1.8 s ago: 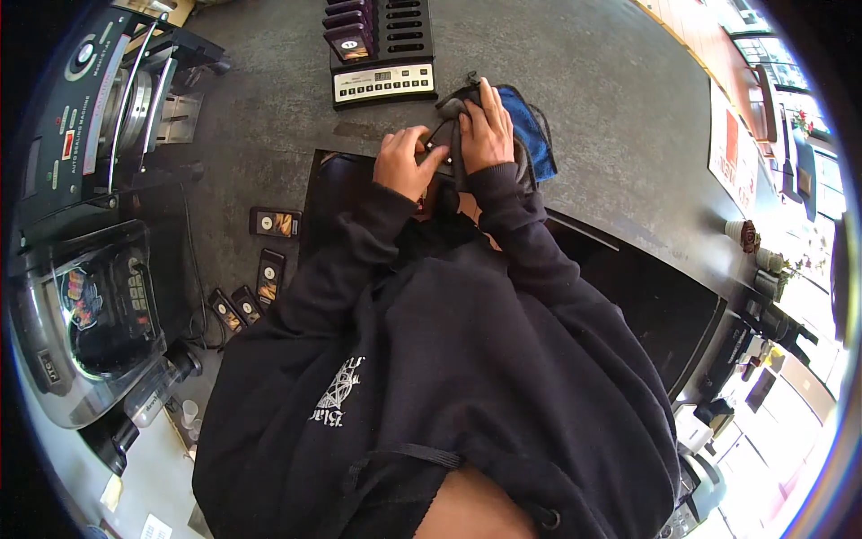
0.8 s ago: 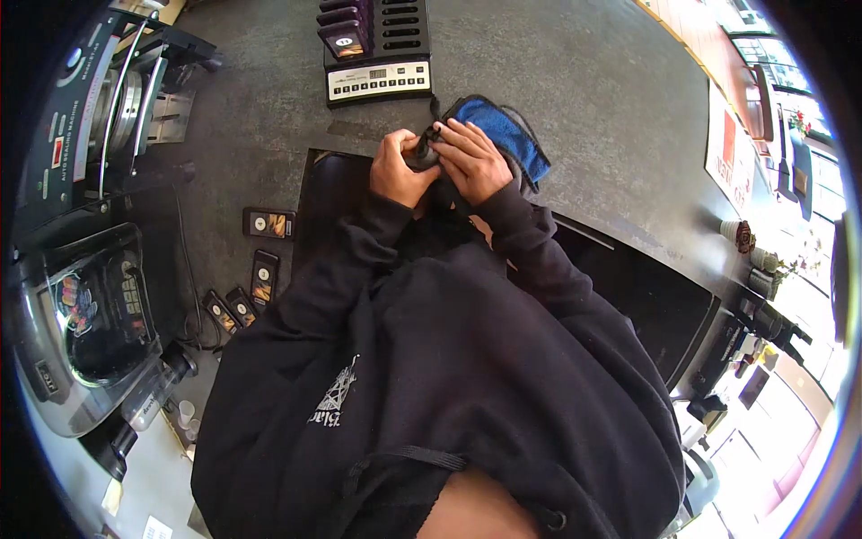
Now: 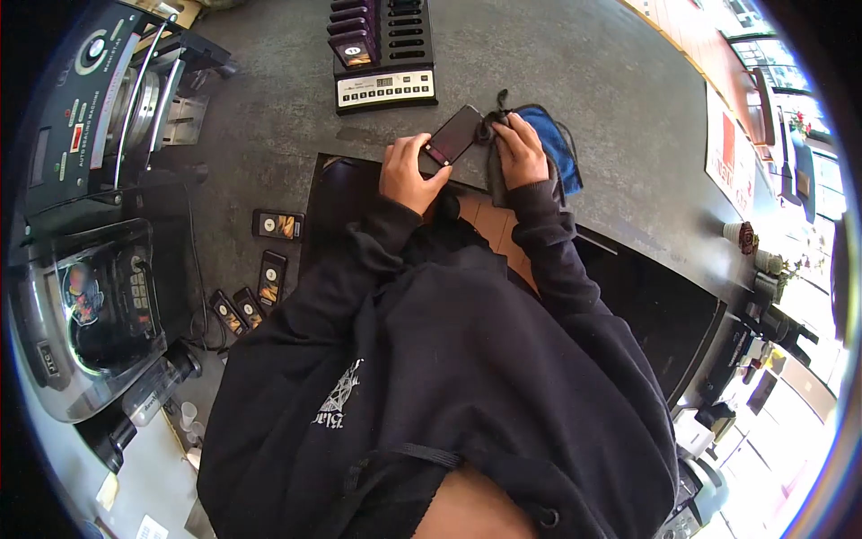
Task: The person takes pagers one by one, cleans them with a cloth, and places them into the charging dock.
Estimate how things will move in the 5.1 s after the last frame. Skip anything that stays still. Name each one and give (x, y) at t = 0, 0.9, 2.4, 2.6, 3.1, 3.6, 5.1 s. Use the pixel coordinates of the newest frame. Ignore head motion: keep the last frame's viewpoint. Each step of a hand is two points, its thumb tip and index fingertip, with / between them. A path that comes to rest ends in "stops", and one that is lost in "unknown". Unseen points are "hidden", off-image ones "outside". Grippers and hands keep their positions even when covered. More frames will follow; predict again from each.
gray and blue cloth: (545, 151) (517, 154) stops
black numbered pager: (451, 137) (429, 147) outside outside outside outside outside
left hand: (445, 168)/(428, 138) (406, 165)/(416, 153) outside outside outside outside (269, 332)/(265, 327)
right hand: (500, 137)/(496, 122) (444, 147)/(445, 134) outside outside outside outside (265, 310)/(263, 300)

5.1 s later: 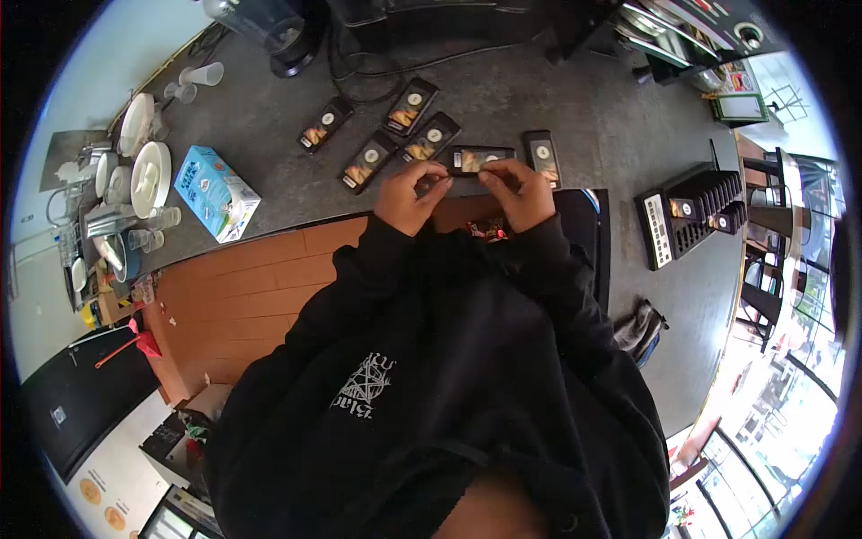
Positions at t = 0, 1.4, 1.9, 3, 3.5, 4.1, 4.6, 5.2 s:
gray and blue cloth: (638, 331) (638, 331) (638, 331) (642, 360) (648, 322) (649, 323) (651, 339) (647, 362)
black numbered pager: (366, 162) (504, 179) (621, 255) (646, 291) (629, 273) (636, 278) (645, 288) (648, 296)
left hand: (450, 182)/(445, 172) (472, 198)/(482, 159) (587, 255)/(608, 230) (614, 290)/(641, 266) (613, 279)/(642, 255) (614, 286)/(637, 260) (617, 288)/(636, 266) (622, 290)/(630, 277)
right hand: (482, 176)/(484, 167) (538, 184)/(548, 171) (632, 262)/(636, 255) (637, 318)/(651, 311) (621, 282)/(632, 274) (634, 281)/(646, 273) (641, 300)/(654, 293) (633, 311)/(651, 306)

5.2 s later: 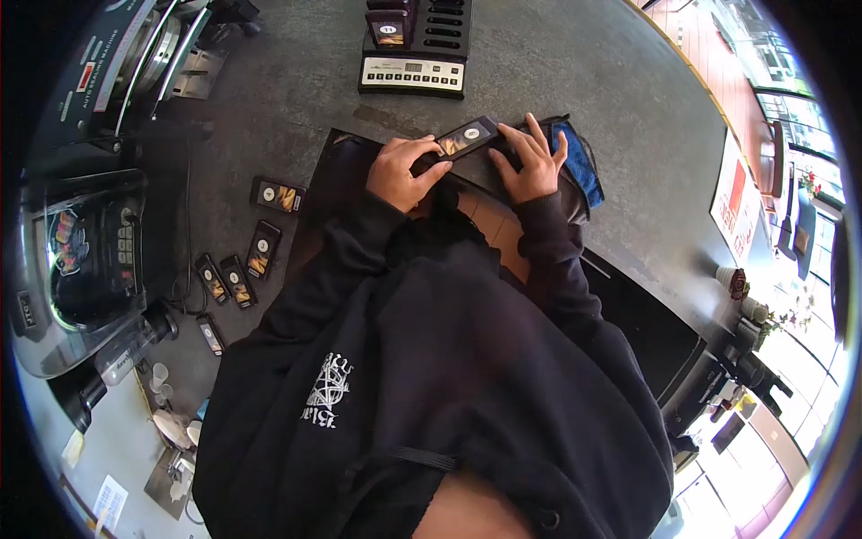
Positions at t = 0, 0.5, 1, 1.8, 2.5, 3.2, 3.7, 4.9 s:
gray and blue cloth: (572, 168) (570, 167) (570, 167) (532, 139) (505, 146) (560, 158) (517, 156) (517, 156)
black numbered pager: (461, 141) (459, 126) (455, 129) (441, 138) (424, 149) (457, 129) (449, 140) (462, 15)
left hand: (446, 164)/(437, 145) (435, 132)/(426, 127) (432, 132)/(420, 123) (447, 161)/(422, 122) (443, 158)/(416, 125) (452, 162)/(440, 135) (437, 158)/(437, 144) (447, 30)/outside
right hand: (493, 152)/(501, 126) (479, 122)/(486, 95) (481, 125)/(485, 104) (468, 120)/(476, 98) (452, 167)/(438, 149) (503, 153)/(501, 135) (471, 155)/(477, 140) (495, 16)/outside

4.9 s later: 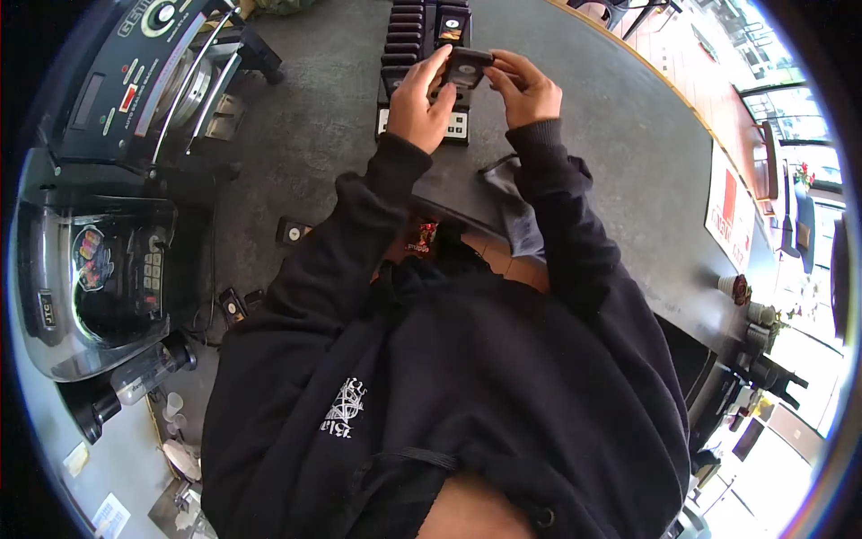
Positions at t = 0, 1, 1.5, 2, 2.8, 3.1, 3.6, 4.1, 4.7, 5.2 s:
black numbered pager: (463, 70) (453, 33) (455, 36) (442, 38) stops
black numbered pager: (230, 367) (230, 367) (230, 367) (230, 367) (230, 367) (230, 367) (233, 370) (229, 332) (357, 212) (436, 174)
left hand: (452, 85)/(448, 51) (445, 42)/(436, 7) (451, 50)/(437, 12) (426, 139)/(419, 121) (255, 346)/(253, 342) (248, 381)/(231, 385) (249, 380)/(228, 382) (243, 351)/(216, 347) (348, 240)/(328, 208) (426, 200)/(413, 167)
right hand: (491, 69)/(494, 53) (467, 27)/(466, 15) (471, 37)/(464, 17) (442, 102)/(437, 93) (262, 318)/(259, 308) (244, 360)/(232, 347) (233, 364)/(222, 345) (233, 316)/(226, 301) (388, 189)/(389, 176) (467, 165)/(465, 150)

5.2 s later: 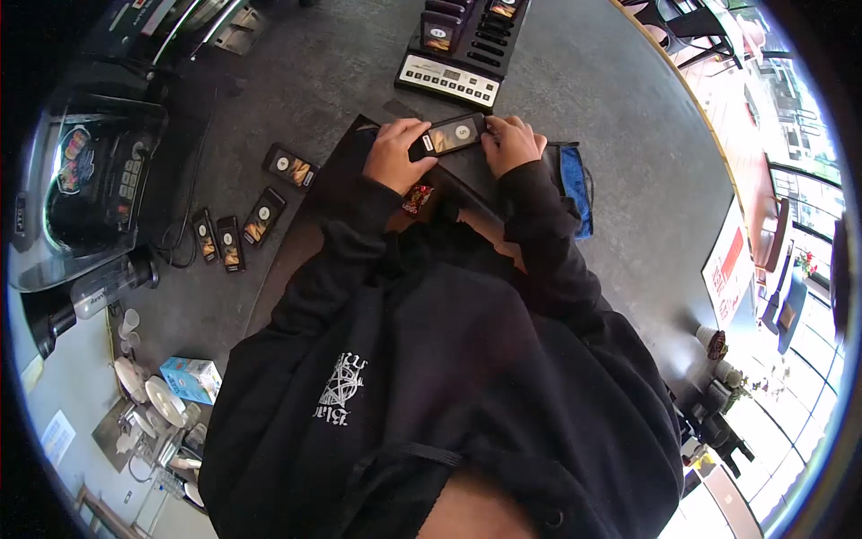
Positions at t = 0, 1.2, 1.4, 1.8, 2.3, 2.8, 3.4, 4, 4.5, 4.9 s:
gray and blue cloth: (568, 186) (498, 161) (499, 163) (511, 161) (529, 167) (554, 194) (543, 179) (537, 177) (522, 169) (527, 176)
black numbered pager: (450, 136) (422, 148) (421, 147) (435, 147) (452, 147) (478, 158) (473, 152) (458, 157) (440, 158) (449, 158)
left hand: (432, 160)/(427, 122) (432, 157)/(420, 101) (436, 156)/(419, 98) (441, 164)/(426, 113) (442, 161)/(441, 132) (463, 178)/(459, 156) (461, 145)/(457, 137) (462, 176)/(451, 139) (463, 173)/(438, 131) (458, 173)/(446, 132)
right hand: (485, 136)/(487, 120) (438, 157)/(436, 134) (439, 155)/(440, 133) (457, 150)/(458, 126) (485, 148)/(491, 126) (519, 175)/(528, 155) (503, 150)/(510, 125) (484, 151)/(497, 128) (467, 169)/(465, 144) (476, 187)/(466, 166)

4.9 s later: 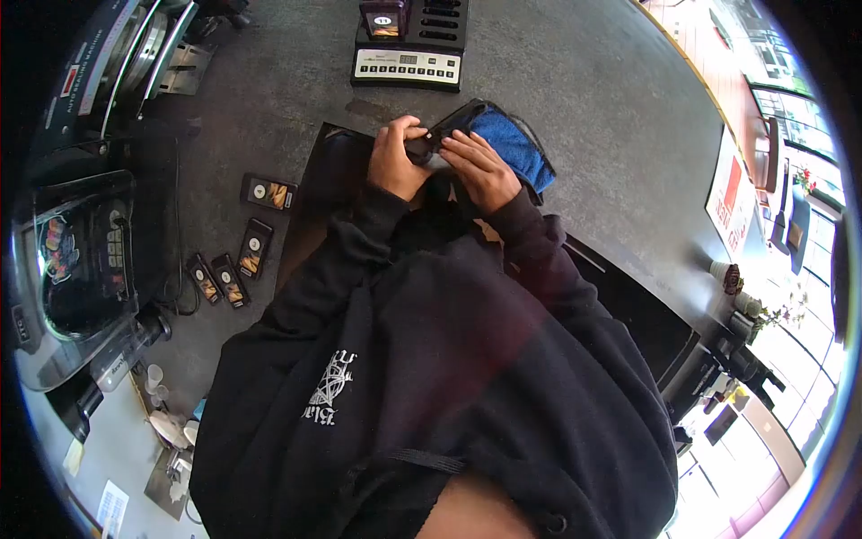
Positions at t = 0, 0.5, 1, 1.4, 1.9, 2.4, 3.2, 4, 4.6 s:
gray and blue cloth: (509, 148) (559, 159) (527, 169) stops
black numbered pager: (424, 146) (458, 126) (450, 120) (451, 107) outside outside outside outside outside
left hand: (437, 158)/(415, 121) (446, 159)/(435, 121) (438, 142)/(433, 121) (409, 117)/(432, 104) (457, 9)/outside outside (454, 5)/outside (270, 203)/(245, 196) (270, 199)/(250, 185)
right hand: (459, 170)/(444, 151) (510, 151)/(507, 133) (503, 132)/(510, 117) (478, 110)/(472, 93) (499, 8)/outside outside outside (283, 156)/(279, 146) (281, 178)/(279, 159)

